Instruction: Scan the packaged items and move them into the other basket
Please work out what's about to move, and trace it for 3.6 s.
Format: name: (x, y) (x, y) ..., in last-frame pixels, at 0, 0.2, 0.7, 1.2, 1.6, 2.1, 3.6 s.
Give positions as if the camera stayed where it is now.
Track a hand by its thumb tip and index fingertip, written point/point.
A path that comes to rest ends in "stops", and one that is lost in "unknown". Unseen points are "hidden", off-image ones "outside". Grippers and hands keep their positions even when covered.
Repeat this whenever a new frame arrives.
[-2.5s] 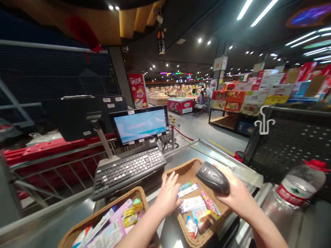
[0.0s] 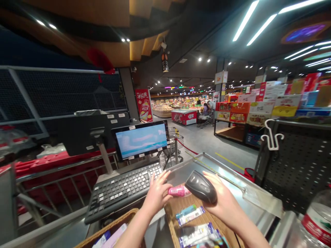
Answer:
black handheld barcode scanner: (201, 187) (192, 189) (173, 204) (169, 211) (165, 217) (159, 227) (192, 223)
pink bottle-shaped candy: (178, 191) (168, 188) (150, 186) (145, 186) (141, 190) (128, 212) hidden
left hand: (171, 195)/(173, 190) (160, 192)/(163, 188) (140, 191)/(143, 187) (134, 194)/(137, 190) (130, 199)/(133, 194) (116, 225)/(118, 218) outside/(149, 234)
right hand: (207, 201)/(197, 183) (198, 204)/(187, 186) (182, 221)/(169, 201) (179, 231)/(164, 211) (175, 237)/(160, 214) (170, 245)/(152, 225) (200, 245)/(185, 219)

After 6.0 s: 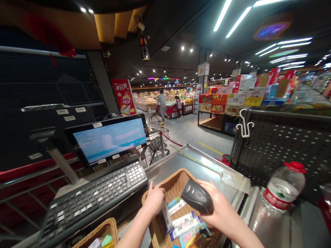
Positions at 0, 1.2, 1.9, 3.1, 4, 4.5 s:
black handheld barcode scanner: (197, 196) (187, 197) (170, 209) (141, 235) outside (162, 224)
white stick packet with purple ends: (167, 215) (153, 183) (127, 192) (93, 223) outside outside
left hand: (162, 197)/(166, 199) (133, 187)/(137, 192) (102, 203)/(107, 209) outside outside outside/(108, 243)
right hand: (205, 213)/(192, 189) (190, 213)/(181, 194) (178, 226)/(165, 206) outside/(135, 235) outside (166, 245)/(156, 219)

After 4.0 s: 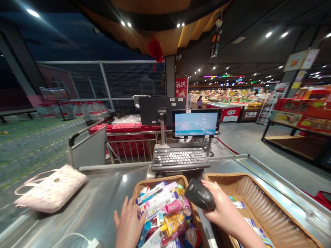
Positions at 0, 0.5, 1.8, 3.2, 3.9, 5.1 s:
black handheld barcode scanner: (200, 194) (251, 188) (295, 189) (269, 183) (245, 184) (214, 187)
white stick packet with purple ends: (234, 214) (234, 214) hidden (225, 161) (203, 158) (177, 171)
left hand: (141, 209)/(141, 214) (194, 187)/(197, 181) unknown
right hand: (206, 209)/(196, 195) (256, 201)/(244, 183) (301, 202)/(286, 181) (274, 197)/(262, 176) (252, 199)/(238, 179) (222, 202)/(210, 187)

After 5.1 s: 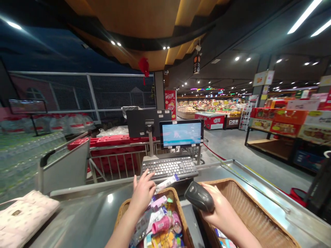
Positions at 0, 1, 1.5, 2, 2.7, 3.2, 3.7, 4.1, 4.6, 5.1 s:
black handheld barcode scanner: (199, 196) (240, 188) (260, 183) (261, 183) (259, 183) (258, 184) (253, 183) (250, 182) (250, 182) (225, 192)
white stick packet with purple ends: (165, 184) (145, 206) hidden hidden hidden hidden hidden hidden hidden hidden
white stick packet with purple ends: (232, 236) (232, 236) (232, 236) (229, 234) (224, 232) (225, 230) (228, 218) (225, 201) (216, 182) (191, 175)
left hand: (153, 187)/(155, 192) (208, 208)/(209, 202) (230, 227)/(233, 222) (247, 220)/(249, 216) (239, 220)/(240, 221) (232, 210)/(235, 212) (223, 201)/(225, 204) (217, 188)/(217, 192) (207, 173)/(206, 179) (183, 170)/(181, 177)
right hand: (207, 211)/(196, 196) (245, 202)/(235, 188) (266, 196)/(255, 180) (267, 195)/(257, 178) (265, 195)/(255, 177) (263, 196)/(253, 178) (259, 195)/(248, 178) (255, 194)/(245, 177) (254, 193)/(246, 176) (234, 205)/(222, 190)

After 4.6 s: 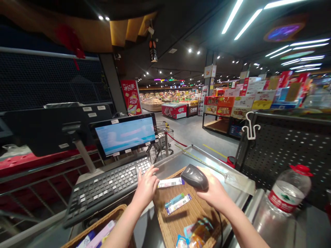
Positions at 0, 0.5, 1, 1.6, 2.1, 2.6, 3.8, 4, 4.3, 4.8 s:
black handheld barcode scanner: (195, 178) (170, 202) (148, 228) outside outside (198, 205) (220, 186) (220, 186) (220, 185) (218, 183)
white stick packet with purple ends: (170, 183) (140, 187) (110, 210) outside outside outside hidden hidden hidden hidden
light blue flat snack packet: (194, 227) (194, 227) (194, 227) (194, 227) (194, 227) (194, 227) (201, 222) (202, 221) (201, 220) (201, 217)
left hand: (157, 179)/(157, 185) (122, 190)/(122, 199) (82, 221)/(84, 233) outside outside (158, 211)/(161, 201) unknown
right hand: (198, 189)/(191, 172) (178, 217)/(166, 202) (157, 247)/(141, 228) outside outside (202, 221)/(193, 199) (225, 199)/(215, 180) (225, 198)/(215, 180) (225, 198)/(216, 179) (224, 196)/(214, 178)

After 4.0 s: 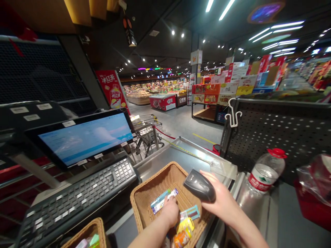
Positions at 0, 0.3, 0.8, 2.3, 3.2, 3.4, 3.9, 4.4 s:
black handheld barcode scanner: (200, 186) (200, 186) (198, 184) (186, 191) (169, 203) (165, 204) (151, 215) (125, 235)
light blue flat snack packet: (189, 214) (188, 212) (188, 210) (164, 196) (140, 200) (134, 201) (114, 207) (91, 215)
left hand: (179, 219)/(180, 212) (179, 217)/(182, 210) (178, 217)/(181, 203) (152, 202)/(155, 197) (127, 209)/(131, 201) (120, 211)/(125, 203) (97, 222)/(103, 213) (72, 230)/(80, 218)
right hand: (205, 200)/(195, 180) (205, 199)/(195, 178) (203, 197)/(194, 178) (189, 208)/(180, 185) (172, 221)/(162, 199) (169, 221)/(159, 200) (158, 233)/(144, 210) outside/(115, 234)

